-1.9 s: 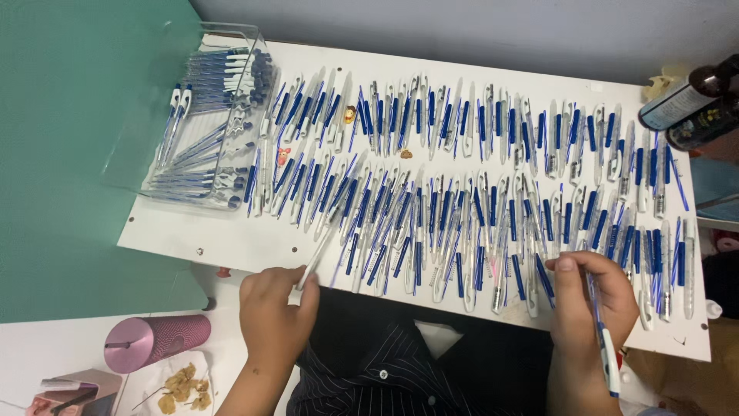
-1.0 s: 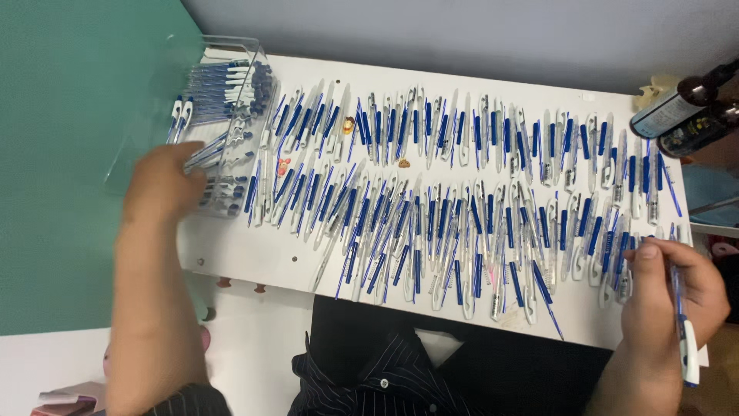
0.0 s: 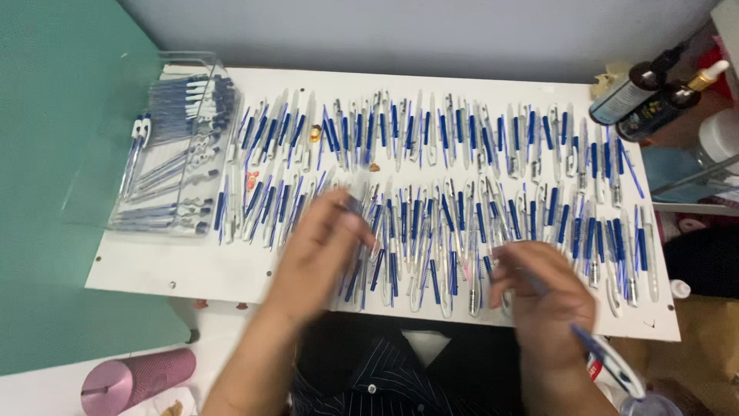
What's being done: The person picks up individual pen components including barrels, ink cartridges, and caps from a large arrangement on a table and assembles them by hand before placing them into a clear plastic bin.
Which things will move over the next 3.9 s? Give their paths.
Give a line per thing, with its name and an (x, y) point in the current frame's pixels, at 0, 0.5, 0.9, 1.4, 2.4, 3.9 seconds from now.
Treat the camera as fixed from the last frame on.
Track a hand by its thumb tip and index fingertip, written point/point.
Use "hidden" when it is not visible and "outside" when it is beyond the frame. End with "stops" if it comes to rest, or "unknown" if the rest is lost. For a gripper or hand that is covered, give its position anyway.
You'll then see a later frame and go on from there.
blue and white pen: (580, 332) (519, 323) (512, 328) (514, 332) (533, 293) (517, 322)
clear pen barrel with white clip: (356, 208) (423, 260) (424, 265) (426, 271) (439, 268) (417, 288)
blue pen cap insert: (365, 158) (437, 209) (445, 217) (443, 226) (461, 223) (435, 233)
left hand: (355, 216)/(367, 206) (414, 259)/(436, 231) (415, 265)/(435, 250) (415, 270)/(435, 256) (436, 270)/(454, 266) (426, 246)/(432, 248)
right hand: (573, 301)/(504, 256) (455, 285)/(463, 263) (444, 291)/(445, 275) (450, 295)/(446, 277) (474, 239)/(452, 215) (451, 292)/(444, 276)

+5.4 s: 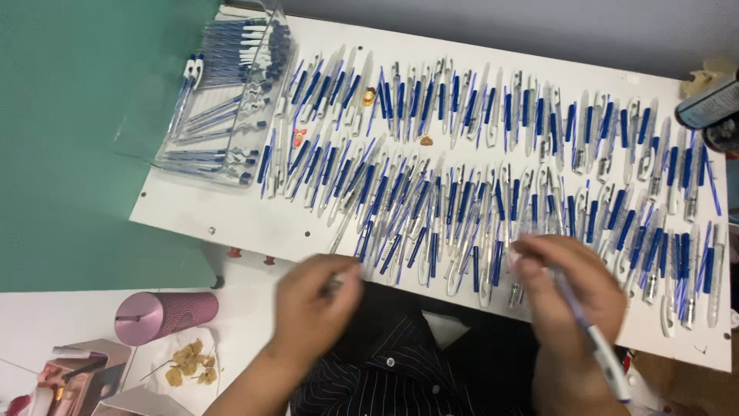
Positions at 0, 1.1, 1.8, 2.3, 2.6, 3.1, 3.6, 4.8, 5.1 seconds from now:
blue and white pen: (587, 329) (596, 332) (614, 316) (697, 277) outside (618, 334) (590, 361) (649, 356) (653, 356)
clear pen barrel with white clip: (333, 283) (324, 262) (503, 242) (569, 221) (627, 231) (542, 277) (511, 314) (625, 301) (634, 301)
blue pen cap insert: (359, 254) (345, 234) (343, 240) stops
thin blue ink refill: hidden hidden (484, 243) (470, 263) (479, 257) (476, 268) (434, 285) (337, 230) (338, 230)
left hand: (359, 273)/(359, 270) (344, 253)/(351, 254) (434, 226)/(452, 231) (459, 269)/(468, 262) (455, 267)/(462, 261) (459, 276)/(467, 271) (450, 304)/(459, 296) (327, 253)/(334, 231) (327, 253)/(333, 233)
right hand: (524, 258)/(525, 242) (524, 270)/(526, 249) (543, 238)/(526, 227) (625, 196)/(592, 193) (708, 220)/(661, 202) (497, 275)/(506, 243) (467, 307)/(458, 293) (588, 250)/(598, 241) (597, 252)/(606, 244)

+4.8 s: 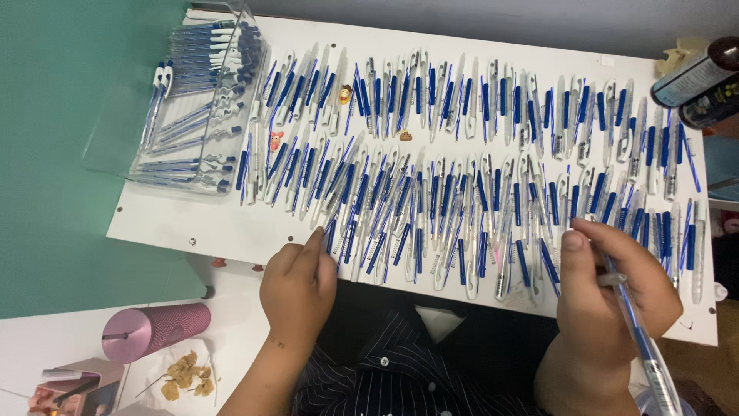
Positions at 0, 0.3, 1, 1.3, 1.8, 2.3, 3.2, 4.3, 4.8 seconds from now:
blue and white pen: (637, 333) (642, 332) (589, 314) (571, 316) (633, 284) (709, 270) (677, 338) (559, 319) (618, 288)
clear pen barrel with white clip: (612, 280) (621, 280) (517, 293) (467, 288) (298, 226) (305, 220) stops
thin blue ink refill: (324, 229) (326, 229) (317, 252) stops
clear pen barrel with white clip: hidden hidden hidden hidden hidden hidden (361, 181) (476, 240) (486, 262)
blue pen cap insert: hidden hidden hidden hidden hidden hidden hidden (504, 191) (527, 220)
left hand: (316, 253)/(321, 231) (316, 253)/(320, 233) (459, 323)/(466, 307) (444, 319)/(444, 293) (291, 259)/(279, 242) (168, 125)/(175, 98) (363, 178)/(373, 156) (475, 248)/(498, 230) (480, 269)/(501, 239)
right hand: (573, 232)/(582, 222) (583, 233)/(591, 224) (541, 278)/(496, 260) (523, 280)/(481, 241) (578, 212)/(590, 197) (670, 215)/(682, 202) (686, 309)/(608, 234) (480, 256)/(492, 241) (533, 221)/(521, 207)

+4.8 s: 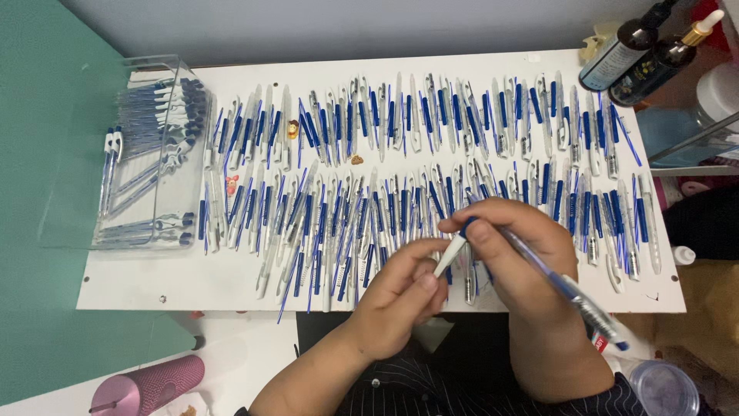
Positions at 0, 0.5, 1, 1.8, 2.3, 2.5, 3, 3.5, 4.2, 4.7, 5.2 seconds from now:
blue and white pen: (554, 280) (528, 267) (564, 297) (504, 306) (505, 316) (504, 317) (516, 259) (526, 255) (500, 308) (491, 302) (520, 316)
clear pen barrel with white clip: (436, 273) (399, 289) (392, 283) (400, 289) (401, 281) (401, 282) (408, 290) (391, 301) (391, 287) stops
blue pen cap insert: (468, 226) (445, 226) (421, 206) (422, 213) (415, 212) (415, 212) (437, 230) (423, 243) (404, 214) (408, 219) (402, 224)
left hand: (434, 280)/(451, 247) (421, 263)/(445, 228) (397, 236)/(417, 199) (406, 243)/(420, 204) (407, 244)/(413, 202) (406, 244)/(415, 199) (416, 258)/(439, 209) (402, 260)/(430, 265) (391, 241)/(421, 211) (393, 248)/(420, 214) (392, 250)/(410, 205)
right hand: (469, 227)/(457, 216) (457, 213)/(443, 208) (526, 261)/(459, 228) (426, 267)/(422, 250) (422, 259)/(415, 252) (426, 258)/(416, 248) (437, 217)/(440, 206) (431, 210)/(427, 224) (428, 272)/(415, 253) (421, 261)/(411, 260) (461, 286)/(437, 256)

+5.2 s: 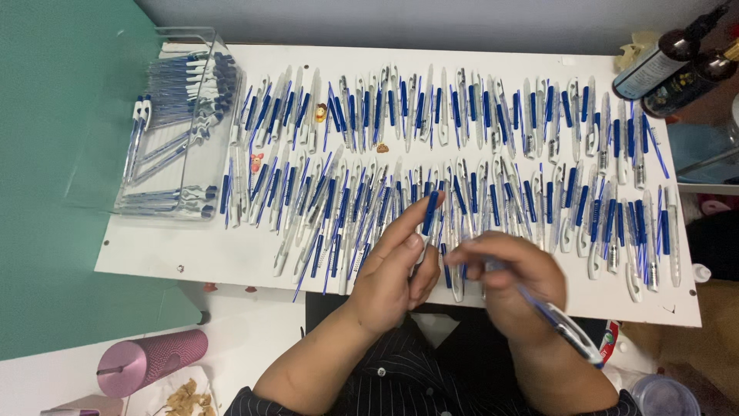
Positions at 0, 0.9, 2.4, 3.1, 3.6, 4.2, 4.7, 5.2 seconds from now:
blue and white pen: (548, 312) (562, 301) (571, 280) (693, 296) (559, 278) (536, 294) (530, 293) (554, 292)
clear pen barrel with white clip: (413, 275) (292, 283) (474, 231) (613, 211) (491, 241) (462, 277) (481, 256) (506, 263)
blue pen cap insert: (430, 214) (309, 262) (295, 261) stops
thin blue ink refill: hidden hidden (454, 242) (435, 256) (433, 243) (395, 265) (280, 258) (281, 256)
left hand: (419, 238)/(439, 196) (318, 272)/(315, 270) (411, 242)/(428, 241) (416, 265)/(426, 259) (412, 250)/(424, 244) (422, 275)/(425, 260) (286, 269)/(289, 269) (290, 265)/(284, 262)
right hand: (490, 278)/(465, 248) (504, 237)/(503, 237) (508, 218)/(493, 208) (694, 200)/(650, 185) (484, 223)/(482, 213) (455, 243)/(450, 247) (474, 234)/(476, 218) (494, 231)/(497, 219)

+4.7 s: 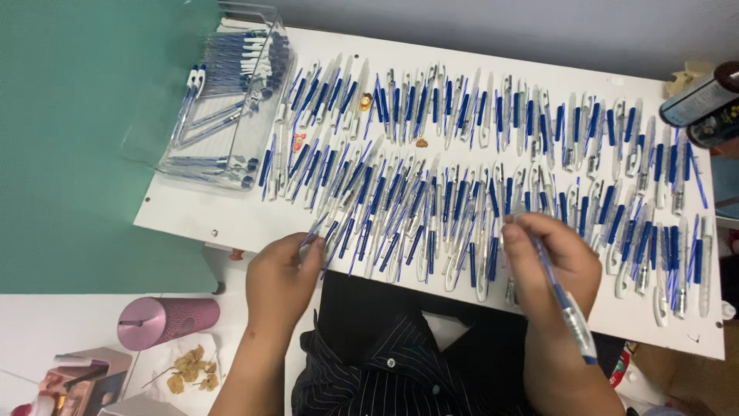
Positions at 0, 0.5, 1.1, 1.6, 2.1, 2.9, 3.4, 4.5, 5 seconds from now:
blue and white pen: (560, 295) (584, 297) (592, 298) (592, 301) (543, 341) (582, 278) (682, 281) (652, 313) (588, 301)
clear pen barrel with white clip: (513, 254) (536, 265) (546, 268) (547, 270) (472, 287) (304, 219) stops
thin blue ink refill: (312, 233) (312, 232) (316, 226) (311, 233) (316, 248) stops
blue and white pen: hidden hidden hidden hidden hidden hidden hidden (415, 188) (473, 232)
left hand: (317, 245)/(318, 245) (319, 241)/(313, 239) (309, 244)/(310, 221) (310, 242)/(307, 222) (450, 335)/(449, 292) (301, 245)/(288, 235) (188, 119)/(197, 103) (409, 196)/(422, 181) (466, 233)/(495, 231)
right hand: (509, 231)/(513, 216) (530, 231)/(534, 221) (553, 228)/(555, 217) (560, 229)/(565, 219) (485, 278)/(487, 260) (549, 221)/(561, 210) (654, 215)/(656, 209) (659, 293)/(594, 229) (523, 265)/(522, 241)

